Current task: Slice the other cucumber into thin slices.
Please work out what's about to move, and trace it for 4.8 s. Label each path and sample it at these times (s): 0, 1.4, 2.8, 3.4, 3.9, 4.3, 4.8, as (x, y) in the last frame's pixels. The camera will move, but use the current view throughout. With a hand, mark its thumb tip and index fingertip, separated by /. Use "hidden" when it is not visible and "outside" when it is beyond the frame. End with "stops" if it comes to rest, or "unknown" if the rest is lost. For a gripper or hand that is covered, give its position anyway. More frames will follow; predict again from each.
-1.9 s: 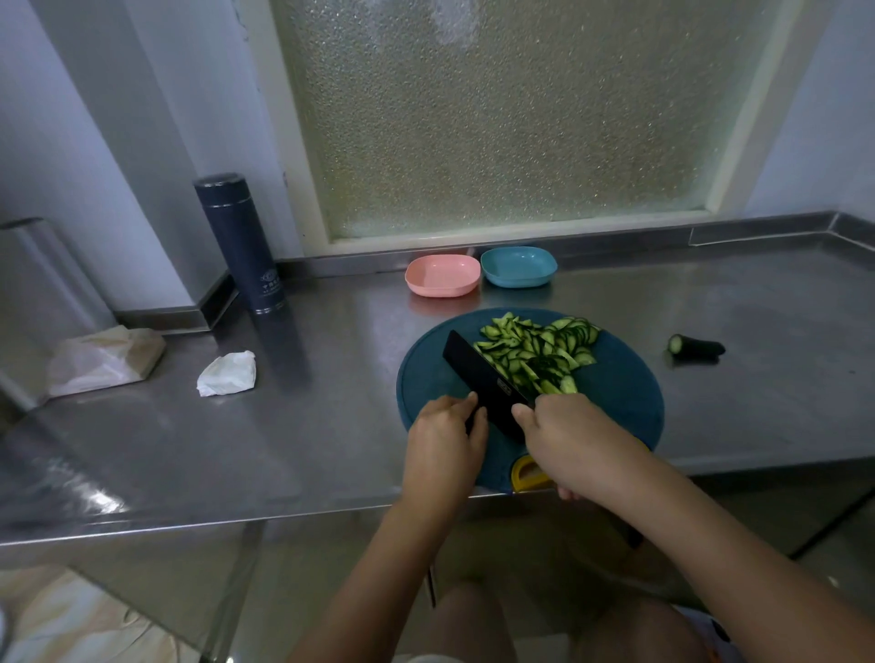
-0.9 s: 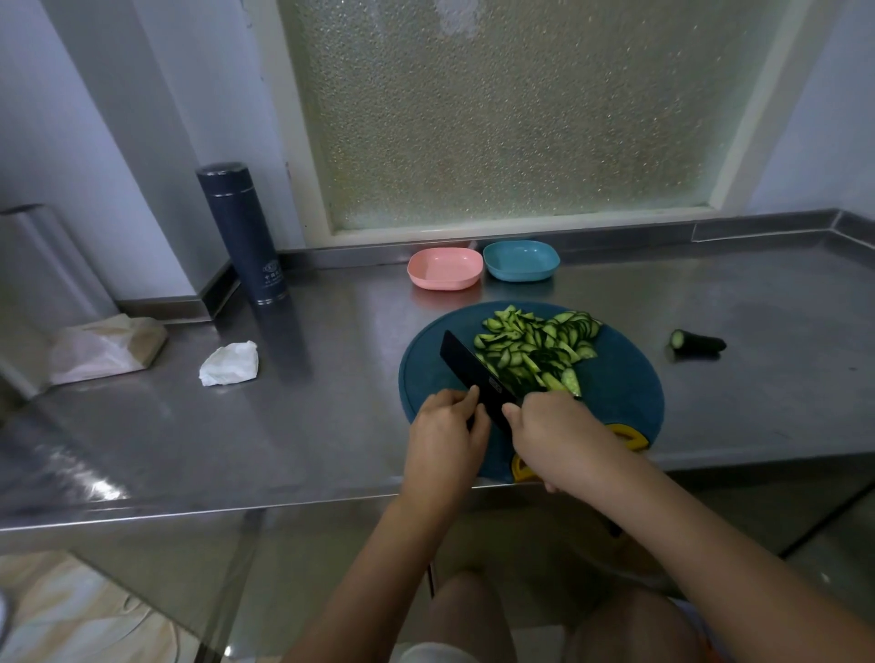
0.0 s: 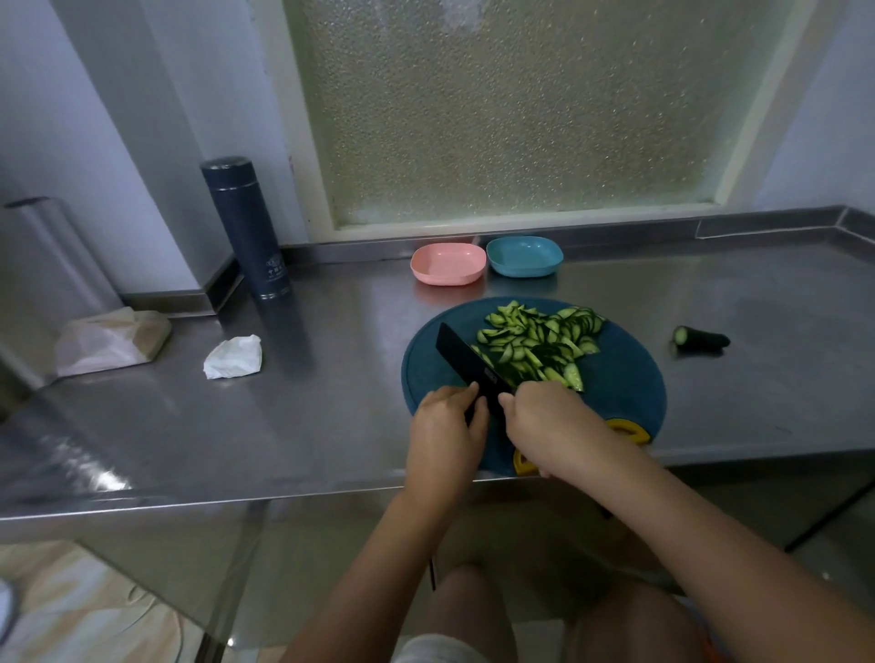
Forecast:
right hand: (504, 387)/(521, 429) (515, 392)/(515, 413) (517, 398)/(516, 408) (495, 389)/(508, 430) (508, 387)/(522, 424) (500, 392)/(507, 423) (503, 399)/(506, 431)

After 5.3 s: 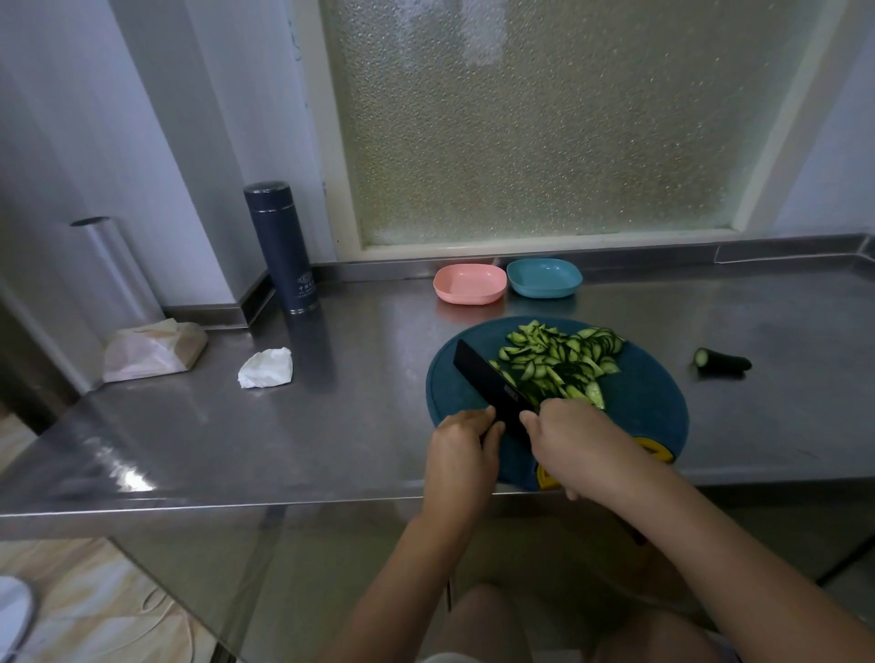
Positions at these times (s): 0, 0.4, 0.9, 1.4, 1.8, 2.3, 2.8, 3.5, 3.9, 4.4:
black kitchen knife: (507, 401) (503, 400) (511, 403) (495, 401) (510, 399) (496, 398) (515, 394) (517, 414) (533, 405) (505, 404)
short cucumber piece: (484, 435) (482, 434) (483, 434) (481, 438) (480, 437) (481, 437) (486, 428) (481, 415) (478, 408) (472, 418)
left hand: (500, 420)/(495, 403) (499, 419)/(496, 406) (501, 420)/(495, 409) (495, 425)/(497, 413) (499, 423)/(494, 408) (498, 430)/(495, 419) (497, 420)/(495, 414) (485, 421)/(488, 410) (488, 396)/(488, 383) (487, 412)/(486, 400)
right hand: (531, 410)/(542, 445) (519, 410)/(530, 445) (525, 407)/(540, 445) (513, 401)/(529, 441) (528, 406)/(544, 444) (514, 401)/(531, 441) (529, 396)/(545, 440) (530, 418)/(542, 463) (547, 405)/(558, 445) (521, 408)/(536, 448)

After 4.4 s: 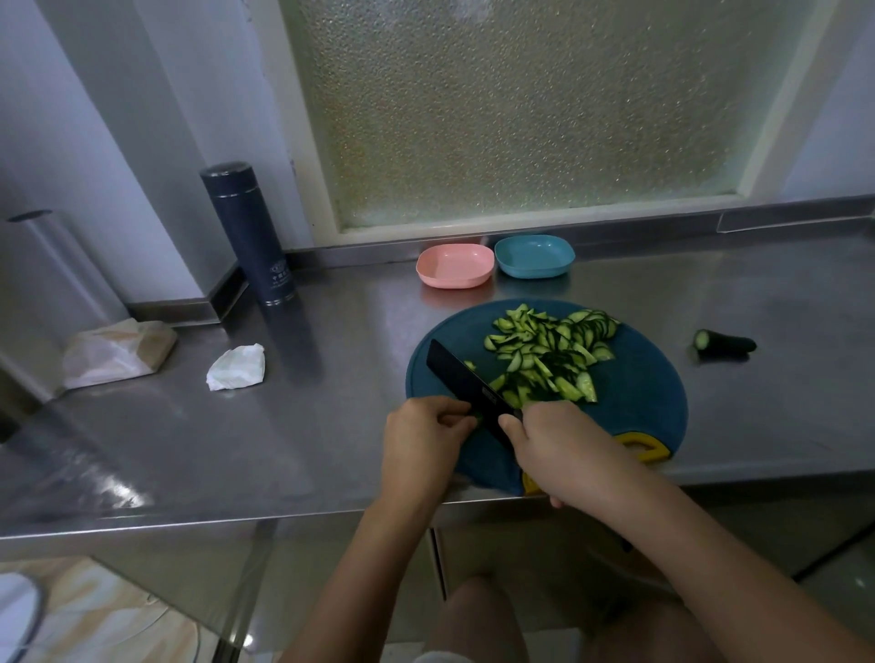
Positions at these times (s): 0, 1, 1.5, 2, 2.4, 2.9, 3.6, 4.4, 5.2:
black kitchen knife: (487, 403) (484, 388) (480, 387) (473, 387) (487, 406) (478, 397) (484, 394) (474, 391) (464, 393)
left hand: (469, 411)/(468, 397) (471, 411)/(465, 407) (470, 411)/(465, 409) (469, 412)/(465, 409) (470, 411)/(465, 412) stops
right hand: (504, 407)/(521, 449) (497, 393)/(512, 426) (492, 393)/(506, 426) (487, 389)/(504, 429) (505, 406)/(518, 443) (492, 399)/(507, 443) (497, 395)/(514, 436) (487, 393)/(507, 435) (480, 394)/(500, 433)

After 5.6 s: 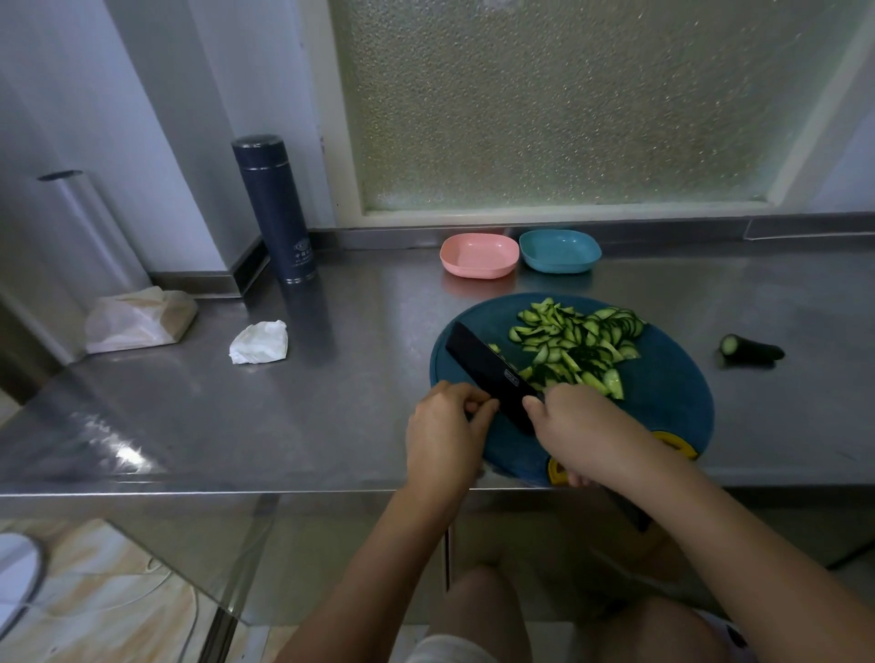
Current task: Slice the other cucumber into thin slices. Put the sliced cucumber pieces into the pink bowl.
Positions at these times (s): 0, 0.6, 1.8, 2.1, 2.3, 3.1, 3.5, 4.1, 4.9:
black kitchen knife: (510, 385) (650, 330) (711, 350) (736, 338) (714, 338) (681, 346) (688, 310) (497, 237) (572, 329)
round teal cutting board with yellow handle: (571, 391) (571, 391) (571, 391) (571, 391) (570, 390) (571, 370) (528, 372) (367, 303) (379, 318)
pink bowl: (480, 256) (480, 256) (480, 256) (480, 256) (480, 256) (480, 256) (480, 256) (477, 250) (533, 357)
pile of cucumber slices: (574, 347) (574, 347) (574, 347) (574, 347) (568, 359) (568, 344) (527, 345) (369, 277) (382, 291)
left hand: (492, 396)/(486, 397) (612, 396)/(611, 283) (579, 376)/(550, 320) (510, 335)/(507, 331) (465, 356)/(433, 350) (460, 317)/(452, 347) (419, 340)/(443, 355) (252, 283)/(283, 296) (262, 293)/(288, 312)
right hand: (525, 391)/(540, 429) (622, 339)/(652, 325) (728, 360)/(762, 355) (748, 358)/(789, 384) (722, 364)/(742, 385) (686, 364)/(719, 398) (685, 332)/(687, 350) (509, 275)/(506, 272) (563, 350)/(560, 364)

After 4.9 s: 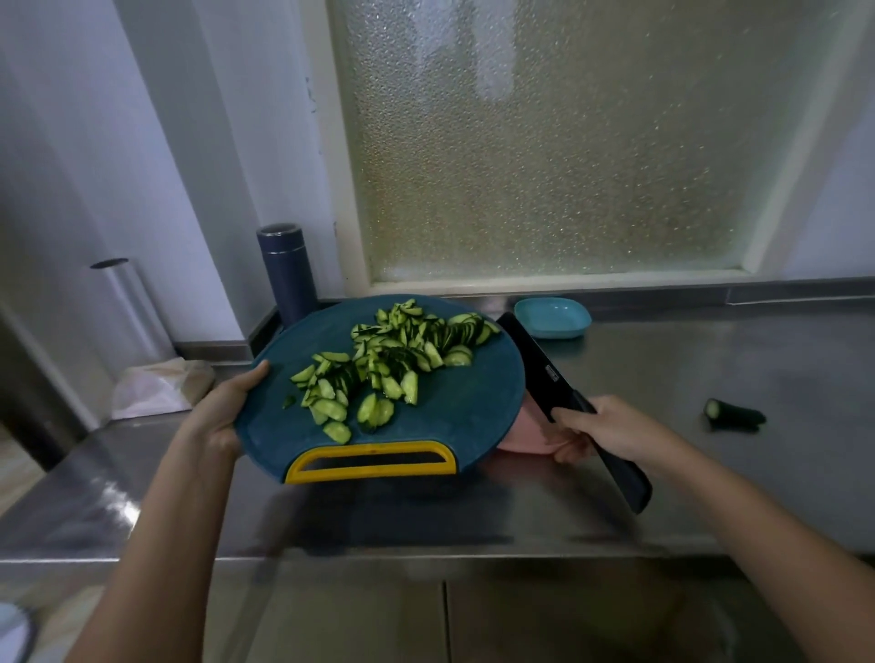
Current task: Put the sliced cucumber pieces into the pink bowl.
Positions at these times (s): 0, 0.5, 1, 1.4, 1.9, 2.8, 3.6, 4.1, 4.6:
black kitchen knife: (558, 396) (602, 440) (629, 331) (672, 306) (668, 291) (656, 375) (663, 430) (640, 432) (677, 441)
round teal cutting board with yellow handle: (380, 387) (403, 416) (468, 392) (499, 342) (501, 338) (479, 358) (484, 382) (469, 378) (493, 378)
pink bowl: (526, 421) (555, 479) (549, 471) stops
pile of cucumber slices: (383, 362) (413, 389) (476, 362) (508, 317) (510, 312) (487, 339) (496, 364) (484, 368) (512, 372)
left hand: (276, 365)/(298, 382) (293, 384)/(316, 403) (360, 337)/(378, 358) (366, 299)/(421, 314) (419, 334)/(448, 329) (382, 335)/(422, 335) (386, 357)/(425, 355) (374, 354)/(412, 354) (402, 355)/(438, 355)
right hand: (551, 416)/(549, 429) (591, 459)/(584, 475) (595, 364)/(593, 352) (612, 342)/(649, 338) (604, 336)/(640, 338) (676, 372)/(696, 390) (684, 432)/(700, 431) (659, 436)/(672, 431) (725, 457)/(715, 442)

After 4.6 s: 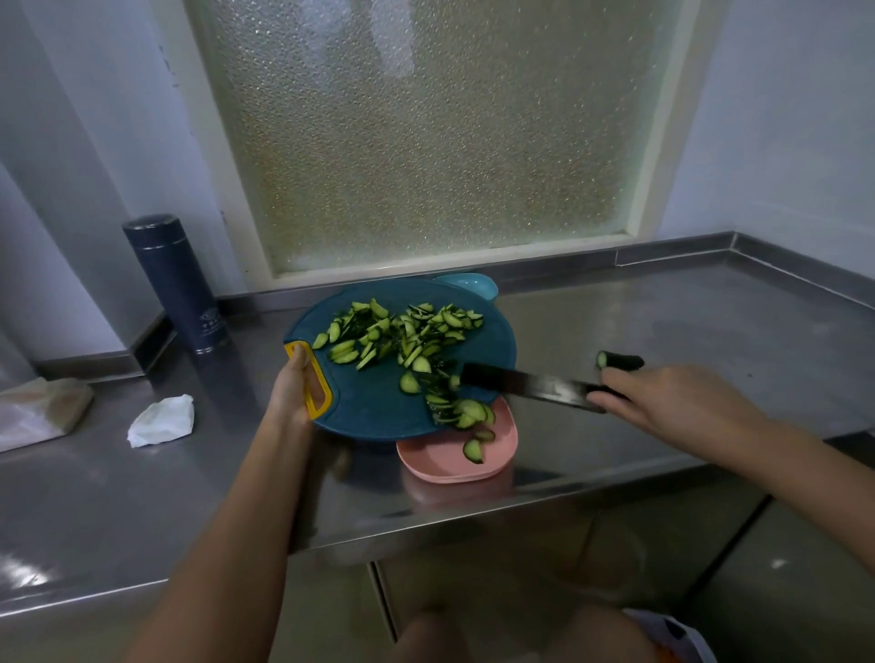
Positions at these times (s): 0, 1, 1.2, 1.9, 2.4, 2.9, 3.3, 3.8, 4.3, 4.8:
black kitchen knife: (563, 391) (530, 344) (527, 347) (534, 383) (547, 394) (557, 419) (548, 340) (538, 359) (547, 400) (558, 423)
round teal cutting board with yellow handle: (401, 357) (412, 364) (410, 360) (408, 353) (408, 352) (404, 349) (415, 348) (418, 350) (415, 349) (410, 344)
left hand: (306, 344)/(345, 340) (316, 338)/(360, 338) (317, 338)/(361, 336) (313, 334)/(356, 331) (313, 333)/(354, 332) (315, 330)/(355, 328) (323, 324)/(365, 322) stops
right hand: (598, 399)/(597, 388) (543, 342)/(564, 353) (538, 345)/(557, 356) (546, 381)/(560, 397) (561, 399)/(580, 411) (574, 420)/(588, 427) (566, 346)/(589, 356) (555, 362)/(572, 369) (565, 406)/(581, 410) (587, 427)/(611, 436)

